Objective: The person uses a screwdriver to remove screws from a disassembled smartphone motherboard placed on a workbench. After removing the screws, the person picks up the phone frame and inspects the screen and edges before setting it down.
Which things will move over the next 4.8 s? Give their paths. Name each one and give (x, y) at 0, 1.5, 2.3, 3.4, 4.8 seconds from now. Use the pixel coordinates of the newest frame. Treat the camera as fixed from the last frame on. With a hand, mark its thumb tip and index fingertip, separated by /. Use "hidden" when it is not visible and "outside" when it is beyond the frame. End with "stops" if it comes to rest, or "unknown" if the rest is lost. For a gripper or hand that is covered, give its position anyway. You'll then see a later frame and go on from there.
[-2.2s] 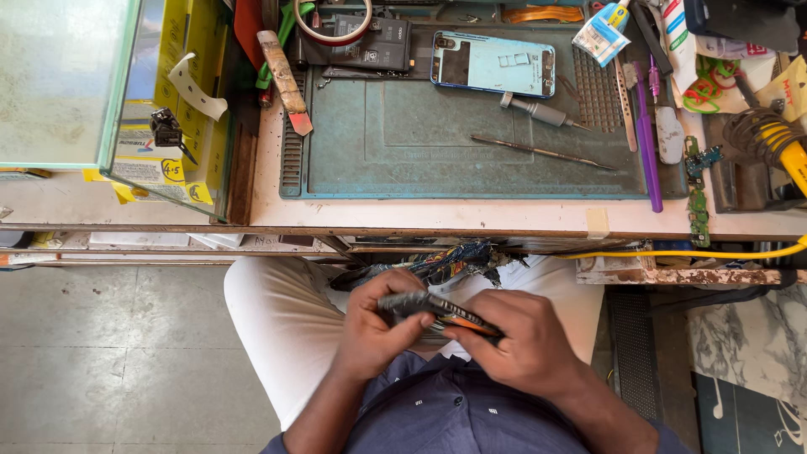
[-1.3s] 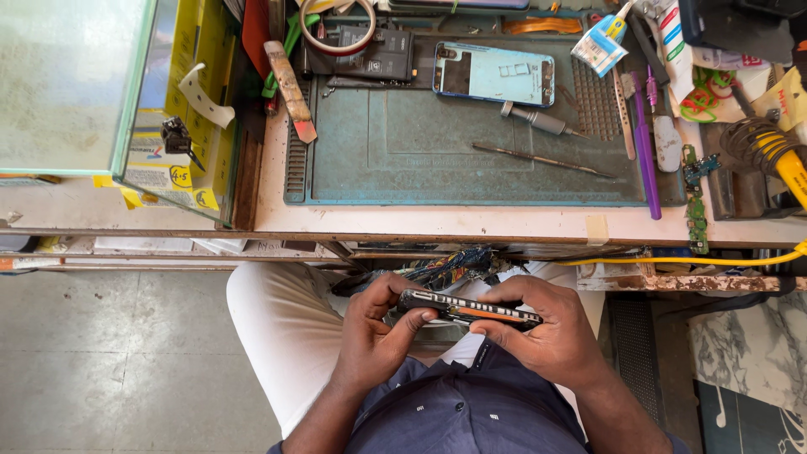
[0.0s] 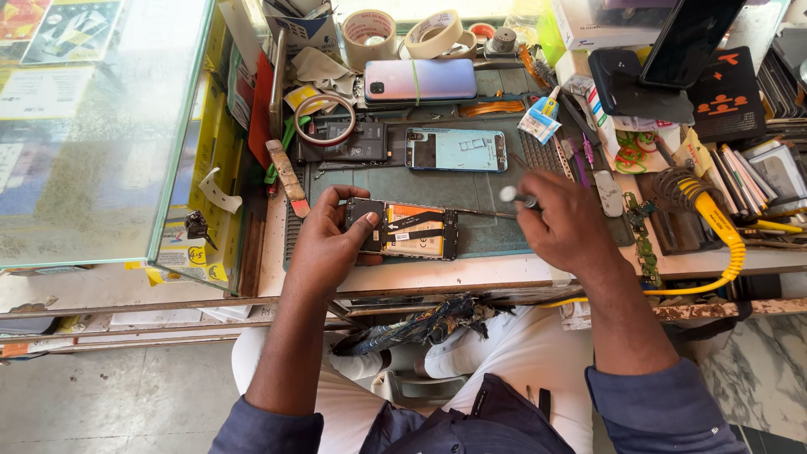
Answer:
opened black smartphone frame with orange battery: (401, 231) (437, 228) (450, 228) (457, 224) (457, 225)
grey precision screwdriver: (525, 199) (532, 160) (547, 90) (527, 115) (524, 122)
thin metal pry tool: (494, 214) (551, 206) (527, 171) stops
left hand: (374, 215)/(367, 196) (410, 215)/(392, 201) (425, 219)/(408, 204) (408, 229)/(419, 214) (415, 231)/(428, 210)
right hand: (516, 203)/(520, 195) (530, 176)/(547, 164) (533, 92)/(527, 107) (509, 124)/(539, 79) (506, 135)/(535, 88)

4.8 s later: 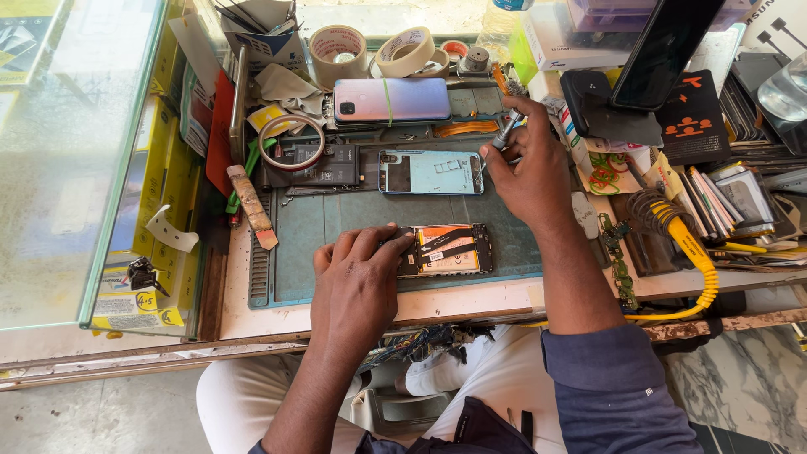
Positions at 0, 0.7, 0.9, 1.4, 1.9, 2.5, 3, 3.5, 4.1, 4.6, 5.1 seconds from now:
grey precision screwdriver: (502, 136) (453, 175) (434, 187) (434, 188) (436, 190) (419, 202) (427, 199) (419, 200) stops
right hand: (484, 149)/(512, 100) (448, 192)/(451, 126) (433, 205)/(428, 154) (435, 207)/(428, 157) (436, 206)/(431, 158) (421, 215)/(402, 162) (408, 220)/(405, 173) (418, 214)/(406, 170) (414, 219)/(405, 166) stops

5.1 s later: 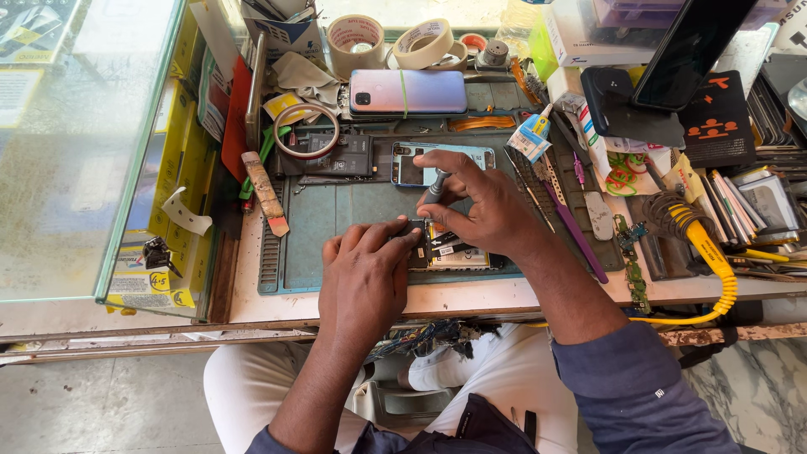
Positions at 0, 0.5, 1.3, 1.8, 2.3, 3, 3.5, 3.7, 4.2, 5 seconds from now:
grey precision screwdriver: (435, 190) (463, 166) (508, 144) (514, 139) (510, 139) (505, 140) (457, 202) (445, 217) (442, 219) (440, 225)
right hand: (424, 216)/(421, 156) (443, 184)/(462, 121) (491, 146)/(523, 95) (492, 141)/(528, 93) (489, 146)/(519, 103) (484, 149)/(516, 98) (454, 223)/(447, 160) (445, 240)/(437, 184) (442, 242)/(434, 192) (432, 253)/(417, 205)

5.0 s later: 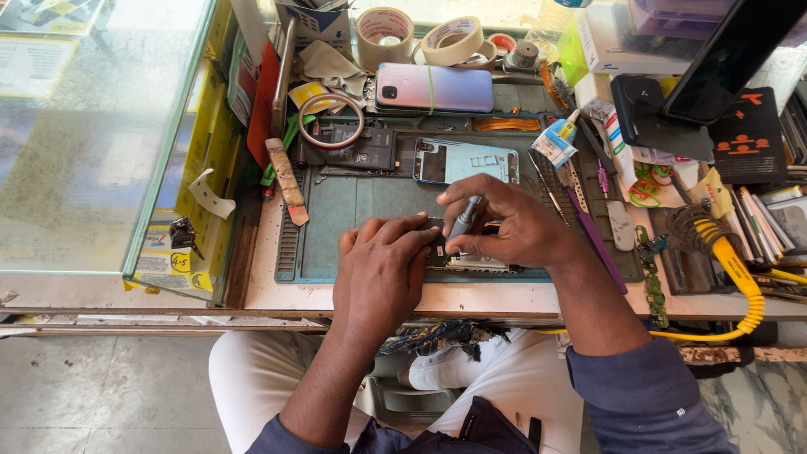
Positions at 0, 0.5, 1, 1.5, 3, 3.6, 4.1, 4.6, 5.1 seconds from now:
grey precision screwdriver: (463, 222) (462, 237) (459, 236) (458, 234) (458, 235) (459, 226) (550, 138) (528, 149) (488, 178)
left hand: (424, 250)/(432, 230) (429, 249)/(435, 233) (425, 253)/(430, 237) (421, 252)/(426, 237) (422, 250)/(429, 232) (423, 251)/(431, 230) (425, 249)/(433, 230) (424, 250)/(432, 230) (425, 255)/(405, 220)
right hand: (452, 249)/(441, 200) (446, 268)/(433, 218) (454, 260)/(437, 217) (452, 255)/(435, 219) (448, 261)/(433, 220) (451, 253)/(435, 196) (530, 139)/(569, 87) (511, 151)/(538, 100) (485, 180)/(498, 121)

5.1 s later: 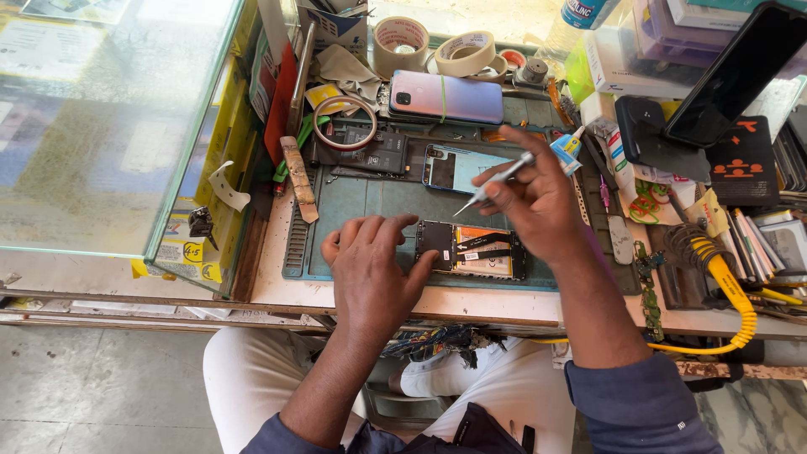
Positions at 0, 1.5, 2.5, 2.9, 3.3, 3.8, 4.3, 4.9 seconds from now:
grey precision screwdriver: (493, 184) (453, 194) (421, 198) (429, 193) (427, 189) (427, 192) (430, 188) (427, 185)
left hand: (429, 256)/(411, 221) (427, 256)/(411, 248) stops
right hand: (490, 186)/(506, 131) (454, 199)/(461, 157) (417, 214)/(398, 170) (423, 204)/(417, 159) (413, 207)/(415, 159) (420, 208)/(410, 161) (422, 203)/(416, 147) (423, 213)/(424, 165)

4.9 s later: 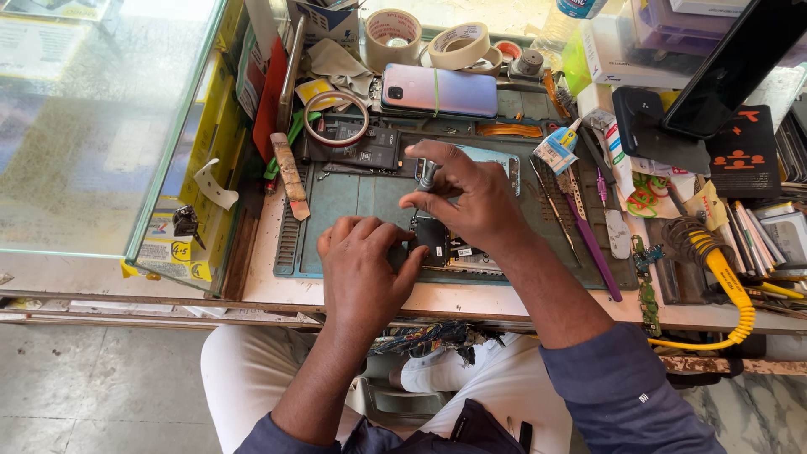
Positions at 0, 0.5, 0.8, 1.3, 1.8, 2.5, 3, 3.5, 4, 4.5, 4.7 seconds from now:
grey precision screwdriver: (425, 180) (425, 183) (423, 180) (430, 182) (434, 182) (460, 203) (469, 201) (473, 203) (480, 203) (490, 226) (489, 225)
left hand: (421, 251)/(406, 241) (421, 251)/(406, 241) (422, 252)/(405, 242) (424, 250)/(402, 225) (433, 254)/(404, 220) (446, 274)/(406, 222) (443, 274)/(407, 224) (443, 277)/(405, 231) (445, 281)/(409, 244) (439, 266)/(422, 248) (428, 256)/(427, 242)
right hand: (421, 209)/(423, 159) (410, 200)/(410, 148) (409, 201)/(413, 147) (419, 198)/(423, 137) (421, 194)/(428, 143) (449, 222)/(451, 215) (446, 213)/(445, 208) (453, 231)/(442, 222) (453, 247)/(446, 227) (467, 267)/(464, 253) (466, 267)/(467, 252)

